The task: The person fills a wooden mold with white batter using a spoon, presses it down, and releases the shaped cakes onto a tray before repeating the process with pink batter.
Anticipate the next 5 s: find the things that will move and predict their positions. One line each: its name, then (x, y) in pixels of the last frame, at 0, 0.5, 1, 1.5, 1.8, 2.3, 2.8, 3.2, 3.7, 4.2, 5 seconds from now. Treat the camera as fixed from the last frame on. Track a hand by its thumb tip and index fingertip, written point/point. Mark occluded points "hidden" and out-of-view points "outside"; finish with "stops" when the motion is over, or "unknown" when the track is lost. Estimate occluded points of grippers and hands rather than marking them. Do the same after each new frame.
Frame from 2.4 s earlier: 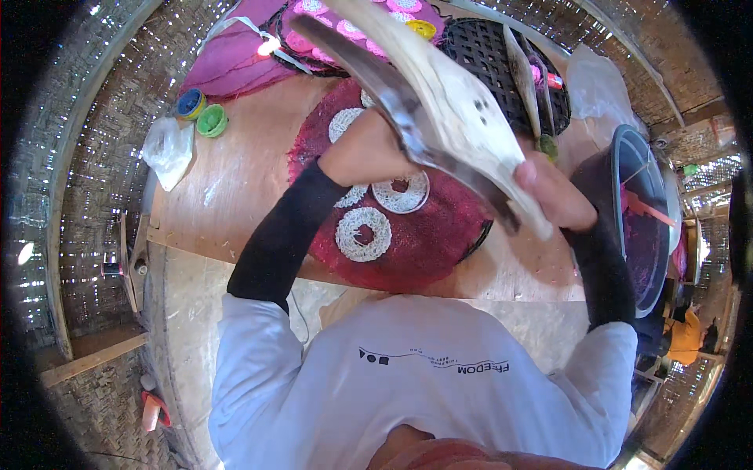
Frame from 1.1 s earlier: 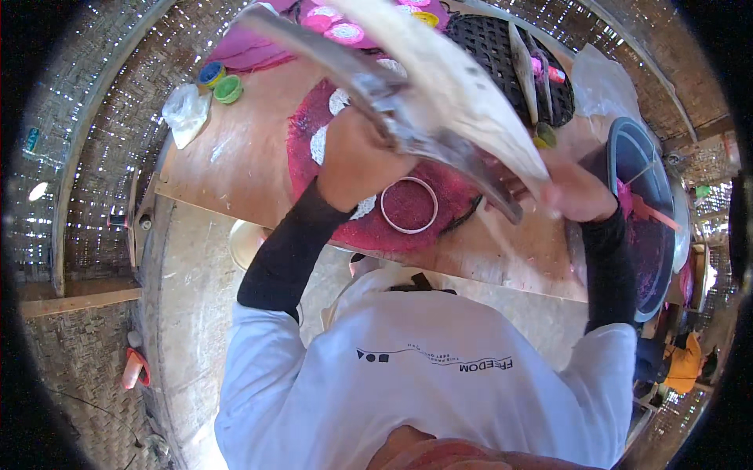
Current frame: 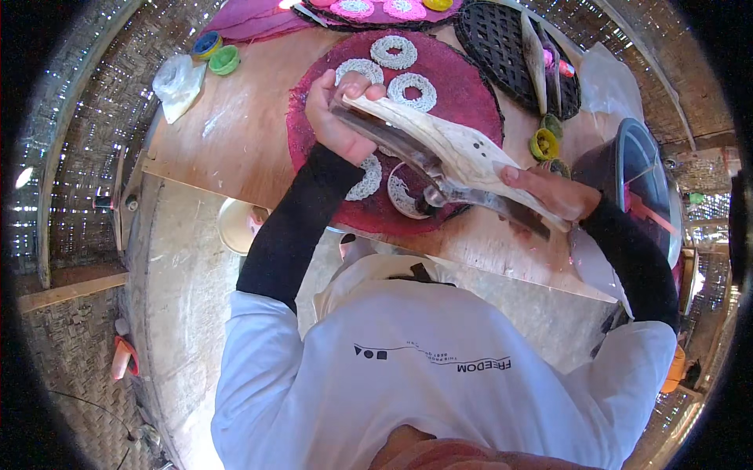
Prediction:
dark wooden press mold with metal barrel: (438, 179) (401, 156) (447, 160) (354, 103) (353, 105) (360, 97) (321, 115) (379, 37) (540, 154) (703, 104) (594, 113)
pale wooden press plunger: (459, 150) (431, 141) (485, 134) (355, 60) (357, 66) (361, 63) (344, 71) (494, 127) (712, 256) (705, 150) (639, 93)
thin white shaping ring: (412, 192) (412, 192) (412, 192) (412, 192) (417, 188) (434, 172) (452, 151) stops
batter-coated spoon: hidden hidden hidden hidden hidden hidden hidden hidden hidden (634, 269) (643, 175)
left hand: (329, 71)/(339, 95) (298, 61)/(301, 90) (372, 113)/(394, 72) (391, 114)/(385, 105) (384, 116)/(382, 113) (394, 111)/(392, 100) (382, 101)/(357, 71) (476, 144)/(514, 98) (530, 175)/(542, 159) (699, 137)/(707, 119) (600, 105)/(604, 90)
right hand: (507, 168)/(511, 218) (469, 169)/(489, 202) (524, 171)/(523, 213) (437, 201)/(444, 160) (434, 214)/(451, 158) (433, 206)/(467, 132) (505, 133)/(525, 99) (663, 78)/(614, 53) unknown

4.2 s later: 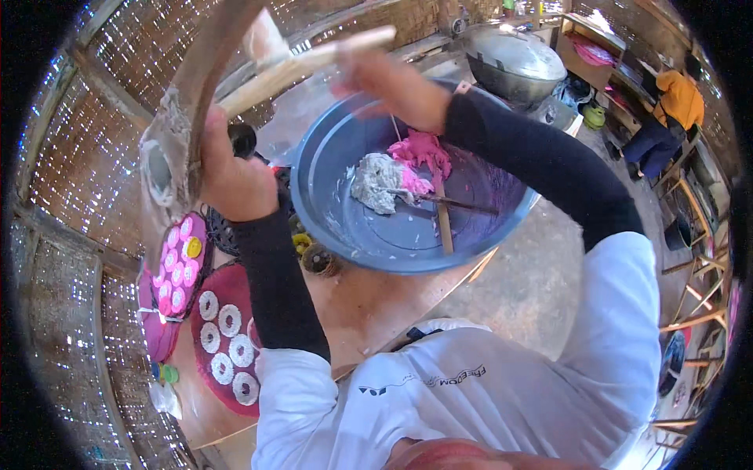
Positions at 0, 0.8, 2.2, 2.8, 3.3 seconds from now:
dark wooden press mold with metal barrel: (174, 147) (284, 187) (297, 175) (256, 182) (272, 265)
pale wooden press plunger: (282, 70) (284, 112) (292, 104) (215, 129) (186, 202)
batter-coated spoon: (453, 203) (372, 132) (365, 168) (409, 144) (353, 231)
left hand: (232, 123)/(211, 104) (281, 176)/(265, 168) (290, 173)/(270, 166) (233, 152)/(224, 145) (256, 223)/(233, 227)
right hand: (360, 107)/(354, 98) (417, 122)/(420, 118) (391, 155)/(397, 151) (444, 132)/(446, 138) (406, 215)/(406, 235)

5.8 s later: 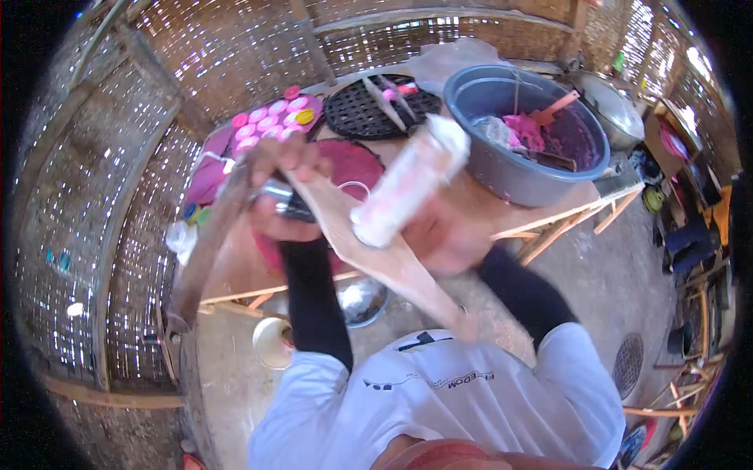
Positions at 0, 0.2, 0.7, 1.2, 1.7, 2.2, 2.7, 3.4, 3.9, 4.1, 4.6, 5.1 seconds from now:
dark wooden press mold with metal barrel: (245, 194) (277, 197) (320, 261) (388, 282) (467, 178) (434, 175) (370, 187) (268, 213) (269, 228) (281, 225) (269, 223) (287, 215)
pale wooden press plunger: (376, 229) (388, 247) (431, 241) (425, 277) (506, 182) (471, 170) (410, 176) (280, 179) (277, 199) (290, 192) (276, 201) (296, 187)
round tray with red mesh liner: (341, 176) (341, 176) (341, 176) (341, 176) (320, 201) (313, 208) (302, 214) (264, 218) stops
left hand: (271, 213)/(264, 182) (305, 204)/(309, 157) (357, 271)/(343, 244) (404, 309)/(401, 281) (390, 223)/(379, 207) (351, 275)/(353, 265) (278, 276)/(280, 259) (180, 208)/(200, 161) (199, 223)/(210, 215) (218, 220)/(229, 217) (202, 220)/(210, 222) (202, 221)/(225, 187)
right hand: (418, 188)/(368, 211) (426, 210)/(338, 256) (417, 266)/(434, 183) (416, 328)/(425, 246) (500, 237)/(477, 222) (480, 224)/(458, 210) (432, 228)/(415, 209) (322, 169)/(334, 202) (300, 192)/(311, 207) (305, 186)/(323, 203) (299, 197)/(326, 203) (313, 182)/(336, 193)

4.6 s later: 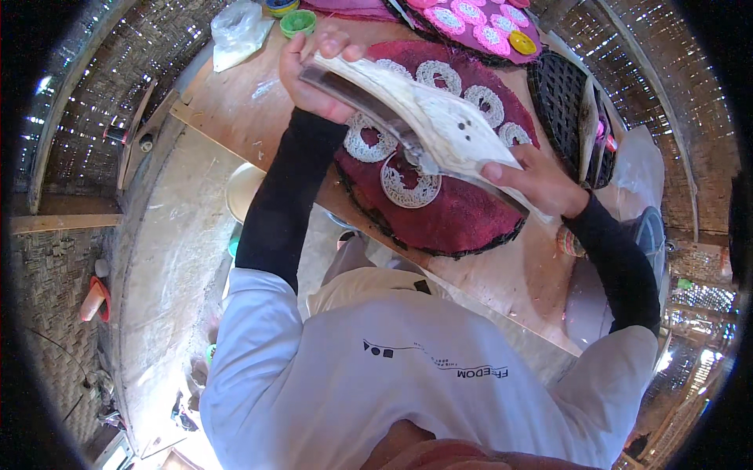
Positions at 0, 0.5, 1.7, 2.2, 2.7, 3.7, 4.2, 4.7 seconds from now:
dark wooden press mold with metal barrel: (409, 143) (445, 163) (325, 123) (490, 121) (487, 196) (467, 170) (478, 201) (447, 125)
pale wooden press plunger: (449, 129) (495, 151) (321, 70) (578, 160) (522, 183) (500, 166) (512, 192) (469, 82)
thin white shaping ring: (411, 180) (411, 180) (464, 207) (459, 202) stops
left hand: (301, 35)/(313, 50) (307, 47)/(397, 30) (363, 126)/(333, 97) (493, 184)/(499, 105) (387, 33)/(430, 70) (398, 60)/(390, 81) (385, 73)/(431, 78) (489, 153)/(484, 122)
right hand: (487, 169)/(484, 182) (534, 199)/(519, 211) (450, 231)/(495, 176) (604, 248)/(561, 192) (535, 221)/(514, 241) (517, 210)/(529, 229) (531, 231)/(537, 253) (480, 215)/(472, 167)

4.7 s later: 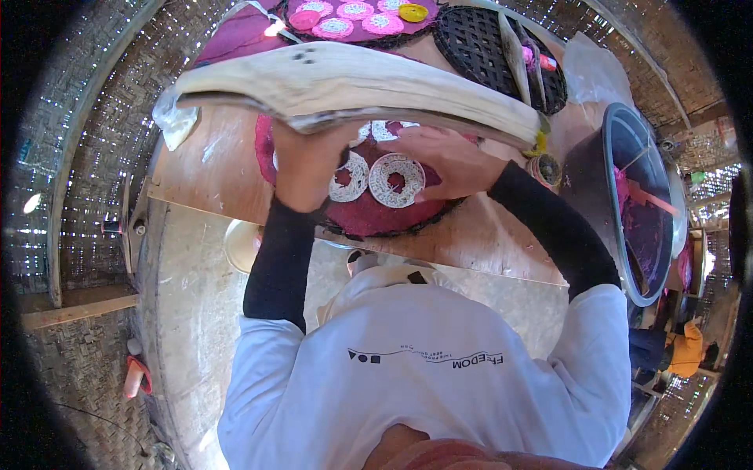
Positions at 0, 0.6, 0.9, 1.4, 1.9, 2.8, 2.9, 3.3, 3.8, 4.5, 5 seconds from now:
dark wooden press mold with metal barrel: (318, 121) (298, 145) (309, 136) (288, 132) (379, 114) (573, 116) (607, 81) (572, 95) (560, 136) (566, 129) (570, 113)
pale wooden press plunger: (318, 78) (294, 107) (300, 100) (283, 99) (369, 95) (712, 231) (689, 146) (622, 75) (598, 94) (600, 96) (604, 82)
thin white shaping ring: (397, 180) (394, 182) (394, 181) (449, 148) (452, 156) stops
batter-coated spoon: hidden hidden hidden hidden (630, 254) (630, 254) (628, 250) (619, 232) (639, 208) (625, 201) (613, 196)
left hand: (366, 124)/(352, 100) (337, 142)/(325, 122) (341, 140)/(333, 123) (327, 136)/(323, 122) (398, 130)/(391, 88) (588, 167)/(609, 138) (622, 137)/(638, 109) (588, 101)/(590, 80) (571, 117)/(567, 99) (577, 136)/(574, 122) (585, 131)/(580, 117)
right hand: (422, 185)/(387, 144) (413, 195)/(374, 137) (419, 205)/(373, 146) (449, 178)/(447, 104) (531, 100)/(516, 95) unknown

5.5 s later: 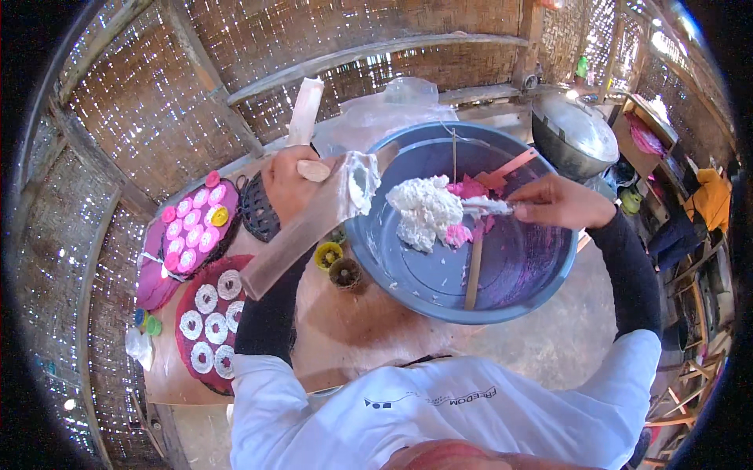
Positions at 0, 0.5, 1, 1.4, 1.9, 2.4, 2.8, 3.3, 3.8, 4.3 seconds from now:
dark wooden press mold with metal barrel: (351, 188) (373, 191) (348, 194) (368, 201) (299, 174) (299, 174) (315, 174) (293, 175) (223, 223) (161, 315)
pale wooden press plunger: (302, 135) (321, 153) (299, 148) (319, 132) (256, 139) (256, 149) (261, 140) (253, 156) (204, 184) (261, 312)
batter-coated spoon: (480, 207) (431, 210) (472, 235) (451, 188) (450, 191) (433, 212) (407, 170) (406, 224) (427, 198) hidden
left hand: (332, 160)/(312, 160) (358, 170)/(330, 166) (335, 169)/(309, 161) (368, 175)/(349, 162) (320, 173)/(295, 158) (316, 175)/(297, 161) (329, 166)/(294, 152) (283, 165)/(261, 154) (239, 211)/(208, 200) (185, 321)/(180, 304)
right hand: (515, 215)/(507, 208) (454, 222)/(458, 223) (503, 246)/(501, 235) (477, 206)/(470, 185) (517, 215)/(510, 192) (506, 221)/(494, 193) (457, 205)/(461, 180) (450, 233)/(447, 204) (476, 216)/(464, 199) (376, 261)/(337, 272)

